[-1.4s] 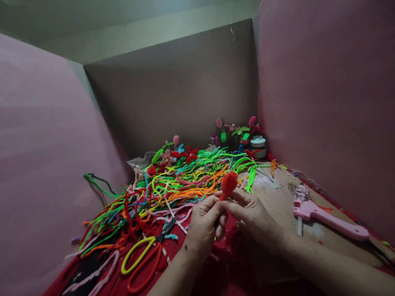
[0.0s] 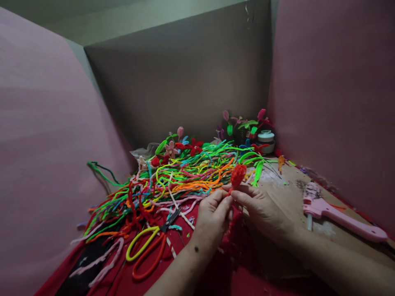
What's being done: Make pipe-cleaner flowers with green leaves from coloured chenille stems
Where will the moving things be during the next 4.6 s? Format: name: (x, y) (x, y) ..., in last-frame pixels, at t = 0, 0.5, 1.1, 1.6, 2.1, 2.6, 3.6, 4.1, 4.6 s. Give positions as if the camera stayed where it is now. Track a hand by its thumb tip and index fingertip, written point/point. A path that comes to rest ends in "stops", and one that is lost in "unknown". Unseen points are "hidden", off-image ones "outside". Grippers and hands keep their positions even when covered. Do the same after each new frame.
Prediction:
red pipe-cleaner flower bud on wire stem: (238, 178) (238, 177) (249, 183) (241, 216) (231, 224) (225, 221) (232, 202) (247, 167) (244, 174)
left hand: (234, 195)/(235, 205) (232, 195)/(233, 201) (230, 195)/(227, 175) (264, 247)/(258, 214) (254, 252)/(252, 236) (243, 237)/(238, 231) (236, 229)/(235, 187) (229, 193)/(226, 190) (230, 198)/(233, 196)
right hand: (231, 194)/(223, 190) (233, 193)/(226, 194) (238, 194)/(227, 196) (238, 212)/(235, 225) (232, 219)/(229, 229) (229, 218)/(229, 227) (235, 206)/(229, 215) (240, 183)/(234, 185) (237, 185)/(233, 195)

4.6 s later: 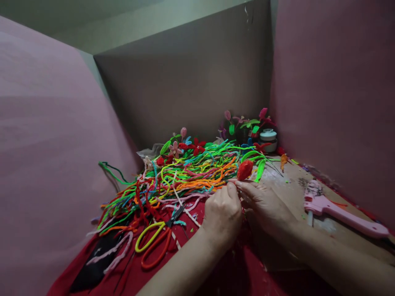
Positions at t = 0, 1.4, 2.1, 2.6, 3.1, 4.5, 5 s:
red pipe-cleaner flower bud on wire stem: (244, 172) (232, 175) (232, 177) (234, 178) stops
left hand: (231, 195)/(233, 194) (227, 193)/(230, 197) (227, 194)/(230, 200) (234, 195)/(237, 203) (229, 195)/(230, 207) (232, 208)/(236, 209) (232, 202)/(233, 205)
right hand: (236, 182)/(233, 192) (230, 195)/(226, 194) (229, 191)/(227, 196) (230, 190)/(225, 186) (228, 195)/(222, 191) (231, 191)/(236, 205) (231, 193)/(231, 196)

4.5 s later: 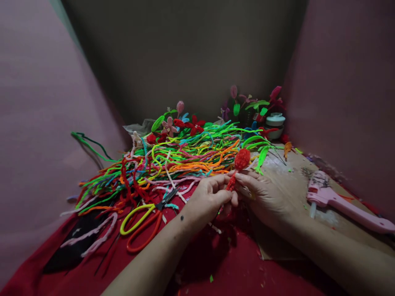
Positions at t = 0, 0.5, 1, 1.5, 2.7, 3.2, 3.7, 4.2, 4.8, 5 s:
left hand: (235, 196)/(239, 197) (232, 188)/(233, 192) (233, 180)/(234, 191) (230, 182)/(235, 190) (233, 178)/(235, 189) (237, 183)/(232, 196) (235, 183)/(233, 195) (231, 188)/(234, 187) (235, 183)/(236, 197) (233, 184)/(234, 199)
right hand: (235, 177)/(240, 193) (233, 179)/(233, 182) (233, 182)/(229, 181) (234, 181)/(233, 181) (234, 180)/(228, 180) (234, 179)/(228, 173) (232, 181)/(227, 179) (232, 181)/(226, 177) (235, 181)/(223, 175) (235, 185)/(228, 184)

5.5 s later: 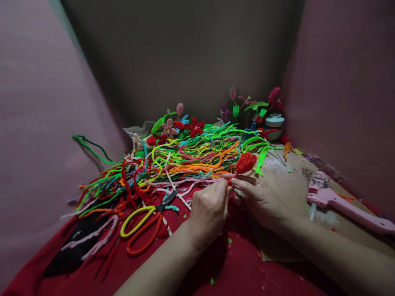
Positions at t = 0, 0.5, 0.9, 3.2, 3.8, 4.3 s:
left hand: (230, 190)/(231, 194) (234, 181)/(232, 194) (234, 183)/(237, 195) (239, 192)/(245, 193) (233, 183)/(231, 195) (233, 185)/(235, 195)

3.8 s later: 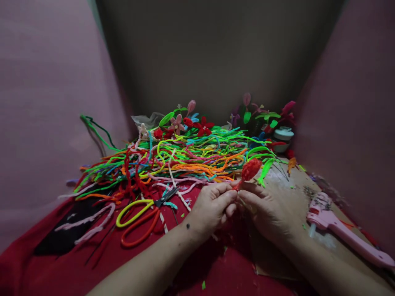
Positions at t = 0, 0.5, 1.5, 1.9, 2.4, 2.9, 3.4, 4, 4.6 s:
left hand: (239, 191)/(236, 203) (239, 193)/(240, 204) (243, 200)/(249, 194) (235, 194)/(237, 205) (240, 191)/(240, 201) (240, 197)/(240, 206) (233, 193)/(233, 205) (238, 190)/(238, 202) (237, 202)/(235, 197)
right hand: (237, 195)/(234, 187) (239, 195)/(240, 193) (239, 194)/(238, 187) (240, 192)/(235, 186) (242, 193)/(243, 193) unknown

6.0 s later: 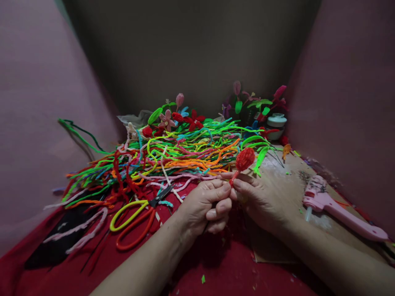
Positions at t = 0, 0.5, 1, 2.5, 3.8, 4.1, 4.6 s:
left hand: (233, 185)/(236, 196) (225, 175)/(232, 197) (232, 184)/(234, 190) (234, 194)/(233, 192) (233, 183)/(231, 199) (232, 182)/(232, 196) (233, 187)/(236, 198)
right hand: (233, 182)/(225, 175) (236, 177)/(225, 178) (234, 180)/(226, 180) (234, 181)/(231, 181) (236, 181)/(225, 177) (235, 182)/(232, 186) (233, 182)/(231, 182)

